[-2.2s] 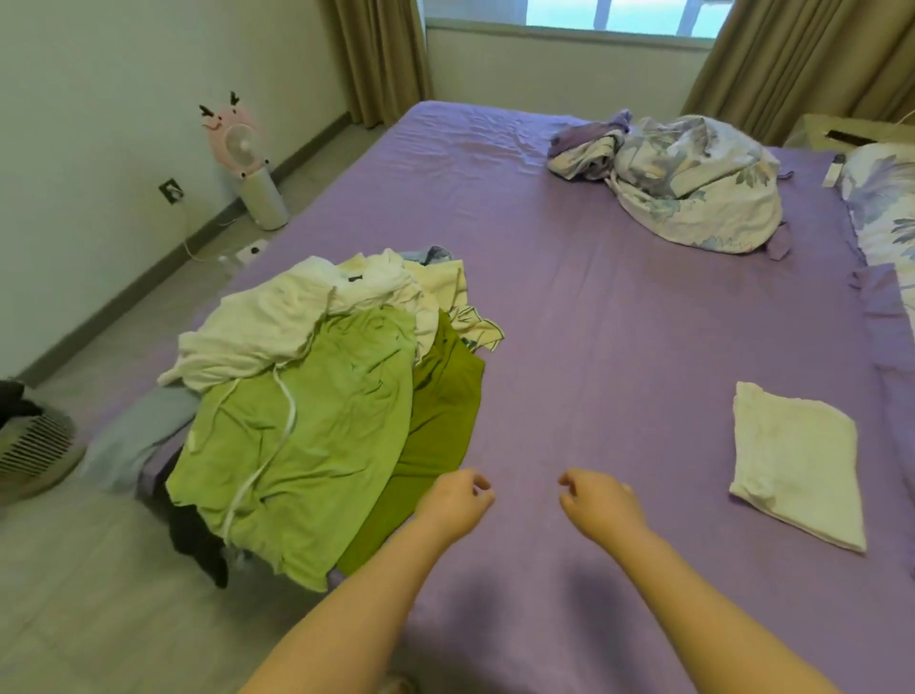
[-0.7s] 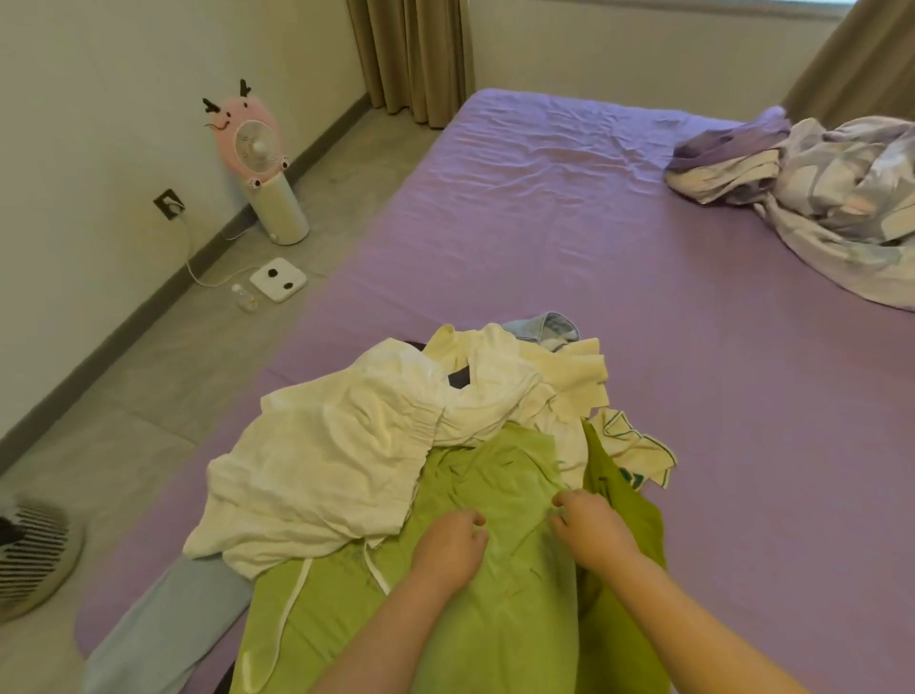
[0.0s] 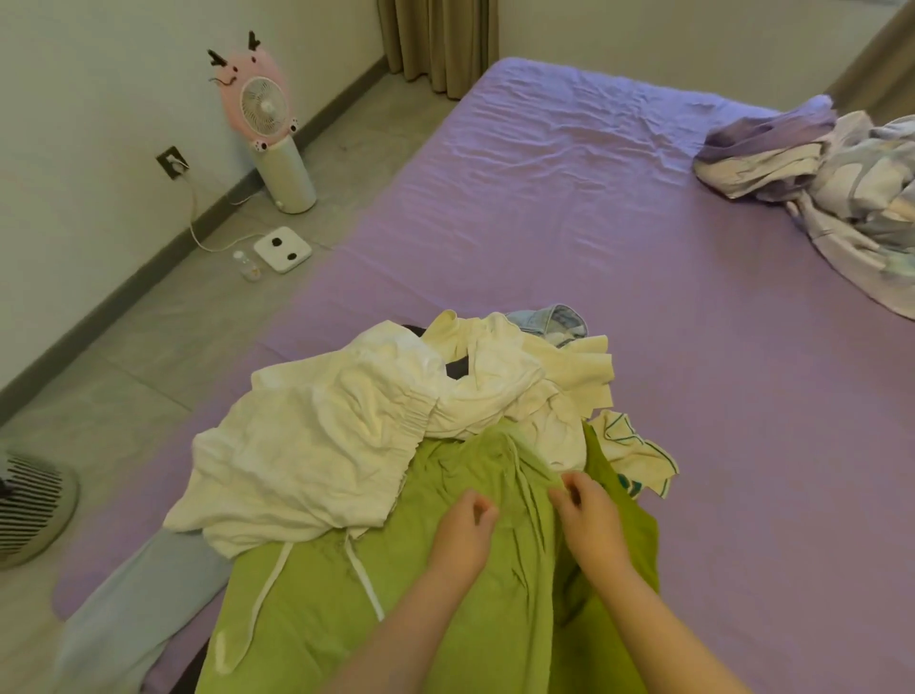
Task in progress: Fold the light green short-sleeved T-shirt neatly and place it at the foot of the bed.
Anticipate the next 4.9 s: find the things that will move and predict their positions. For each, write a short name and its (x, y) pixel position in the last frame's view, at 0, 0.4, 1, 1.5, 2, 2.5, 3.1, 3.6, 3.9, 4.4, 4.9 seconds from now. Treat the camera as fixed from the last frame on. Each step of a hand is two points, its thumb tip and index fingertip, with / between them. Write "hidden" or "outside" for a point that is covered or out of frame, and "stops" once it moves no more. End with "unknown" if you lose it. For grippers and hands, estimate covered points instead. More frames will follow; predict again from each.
light green T-shirt: (457, 608) (466, 655) hidden hidden hidden hidden hidden hidden hidden hidden hidden
left hand: (493, 502)/(493, 506) (513, 481)/(495, 455) unknown
right hand: (549, 486)/(551, 493) (557, 449)/(556, 458) unknown

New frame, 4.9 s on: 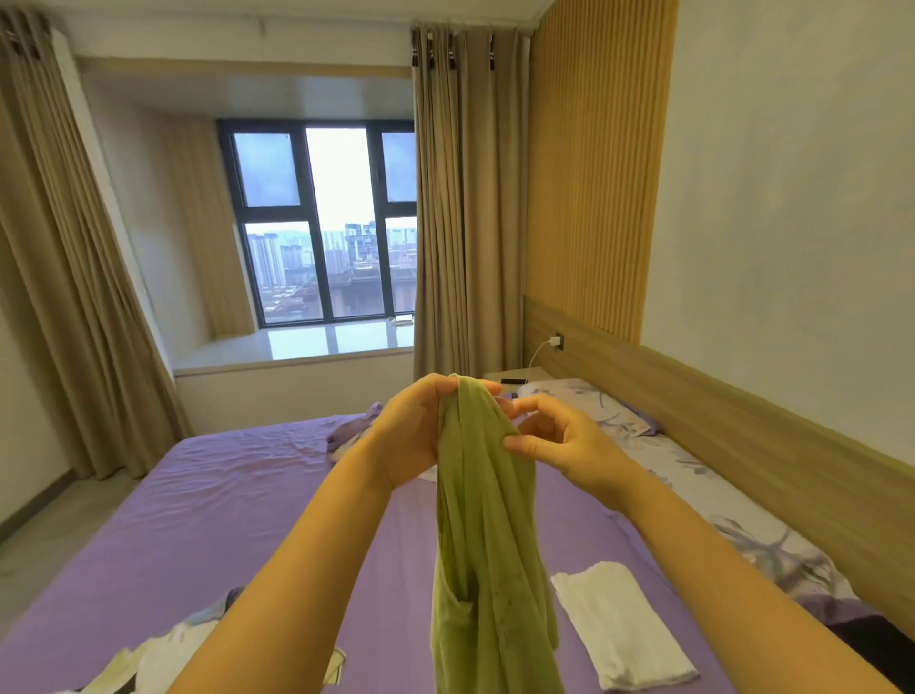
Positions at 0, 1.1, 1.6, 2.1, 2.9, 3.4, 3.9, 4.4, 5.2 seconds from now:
light green T-shirt: (493, 587) (534, 614) (525, 618) (519, 625) (495, 594) (492, 636) (497, 663) (520, 684) outside
left hand: (465, 381)/(505, 389) (487, 399)/(509, 401) (492, 455)/(493, 446) (414, 481)/(418, 494) (450, 448)/(420, 452) (388, 436)/(386, 447) (340, 475)/(334, 481) (354, 474)/(354, 481) (306, 455)/(335, 459)
right hand: (505, 433)/(497, 418) (539, 438)/(528, 450) (527, 399)/(518, 396) (551, 411)/(543, 414) (494, 437)/(477, 437) (571, 485)/(560, 442) (624, 498)/(620, 496) (648, 481)/(657, 483) (658, 396)/(654, 407)

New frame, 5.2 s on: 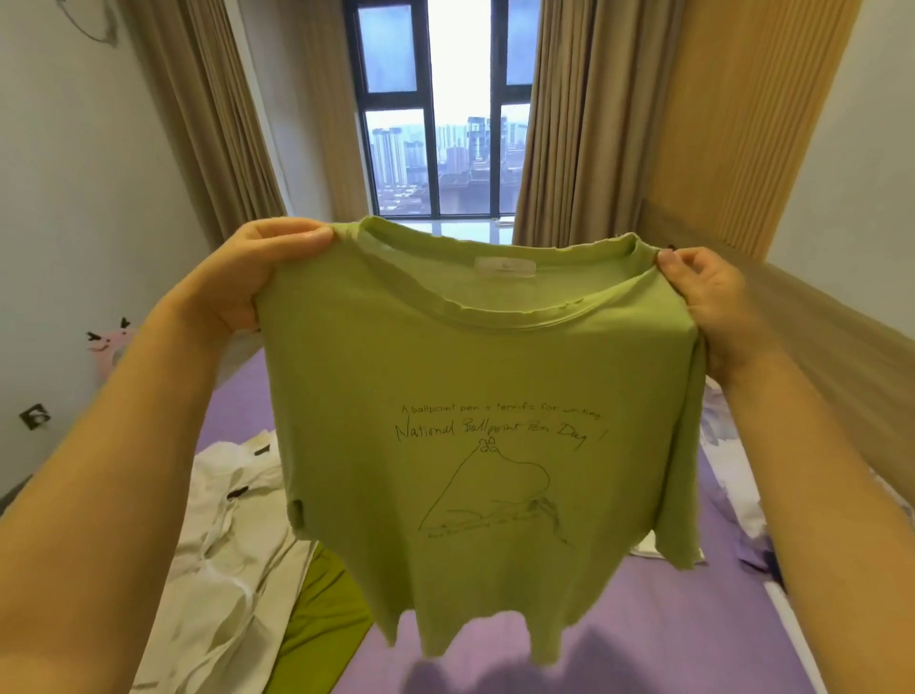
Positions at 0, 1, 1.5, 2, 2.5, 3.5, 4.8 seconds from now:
light green T-shirt: (479, 451) (449, 585) (458, 559) (474, 519) (469, 522) (485, 515) (457, 504)
left hand: (326, 238)/(346, 245) (401, 505)/(402, 515) (414, 474)/(414, 480) (427, 438)/(425, 442) (525, 478)/(532, 477) (563, 504)/(563, 481) (409, 480)/(401, 474)
right hand: (657, 250)/(652, 261) (523, 514)/(519, 519) (523, 488)/(522, 491) (530, 434)/(531, 436) (553, 506)/(553, 499) (604, 492)/(610, 479) (414, 465)/(414, 464)

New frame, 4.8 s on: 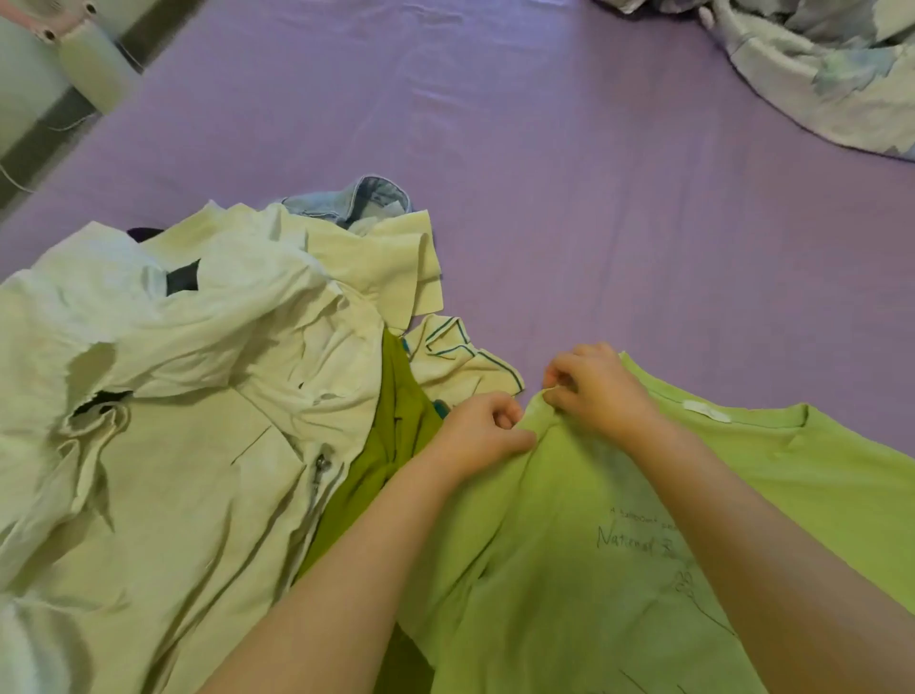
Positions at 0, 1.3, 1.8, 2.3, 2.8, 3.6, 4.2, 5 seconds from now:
light green T-shirt: (665, 587) (653, 575) (657, 570) (662, 555) (670, 579) (677, 616) (670, 632) (669, 667)
left hand: (533, 442)/(518, 432) (390, 440)/(393, 406) (395, 439)/(372, 387) (405, 443)/(391, 427) (346, 463)/(309, 394) outside outside outside
right hand: (548, 388)/(544, 381) (561, 370)/(541, 366) (499, 392)/(484, 375) (412, 373)/(409, 366) (435, 418)/(432, 389) outside outside outside

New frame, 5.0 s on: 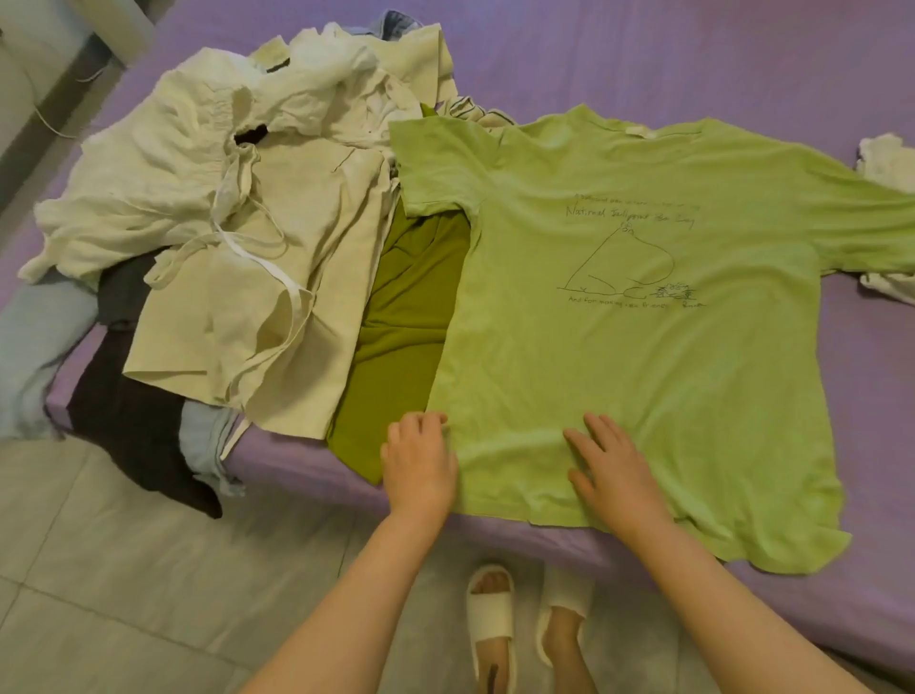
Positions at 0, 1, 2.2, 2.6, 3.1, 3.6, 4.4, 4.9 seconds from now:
light green T-shirt: (636, 322) (582, 318) (582, 319) (583, 322) (572, 337) (572, 337) (602, 305) (618, 275)
left hand: (443, 444)/(440, 417) (732, 470)/(720, 439) (799, 587)/(787, 579) (793, 564)/(778, 549) (791, 457)/(774, 438) (792, 333)/(785, 312) (845, 227)/(819, 228) (738, 148)/(760, 178)
right hand: (568, 467)/(566, 423) (877, 526)/(878, 528) (854, 580)/(845, 543) (875, 589)/(856, 576) (830, 466)/(819, 437) (885, 283)/(888, 273) (895, 222)/outside (773, 198)/(777, 158)

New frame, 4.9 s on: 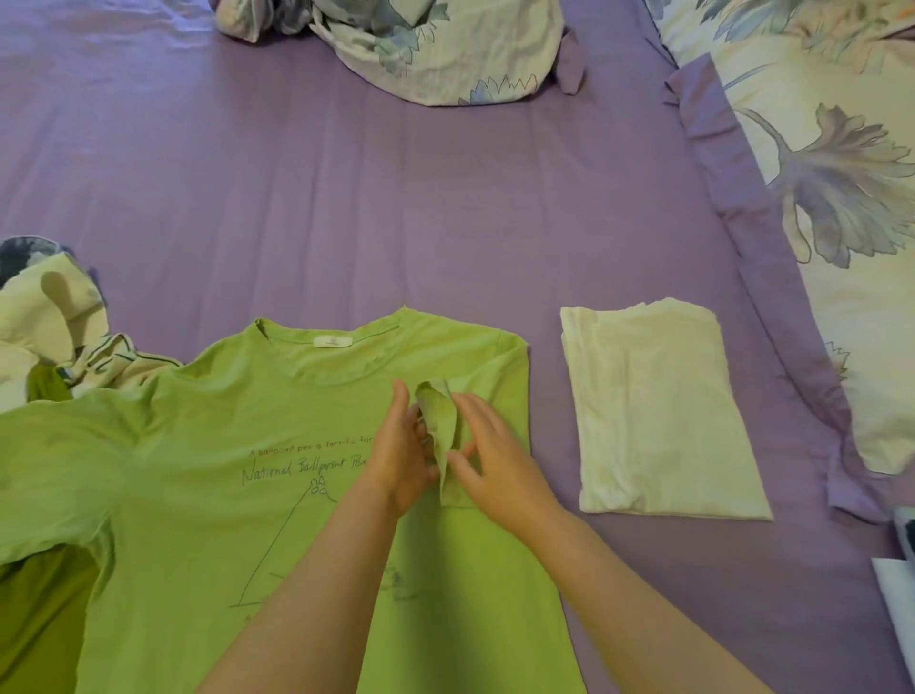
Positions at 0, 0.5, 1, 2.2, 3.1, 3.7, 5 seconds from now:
light green T-shirt: (315, 558) (317, 564) (317, 569) (288, 554) (330, 640) outside (264, 521)
left hand: (409, 381)/(455, 397) (373, 431)/(356, 397) (169, 506)/(174, 482) (127, 479)/(140, 434) outside outside (86, 381)/(76, 412)
right hand: (452, 447)/(451, 389) (431, 449)/(461, 392) (275, 489)/(288, 434) (190, 461)/(242, 415) outside/(265, 678) outside (325, 505)/(331, 519)

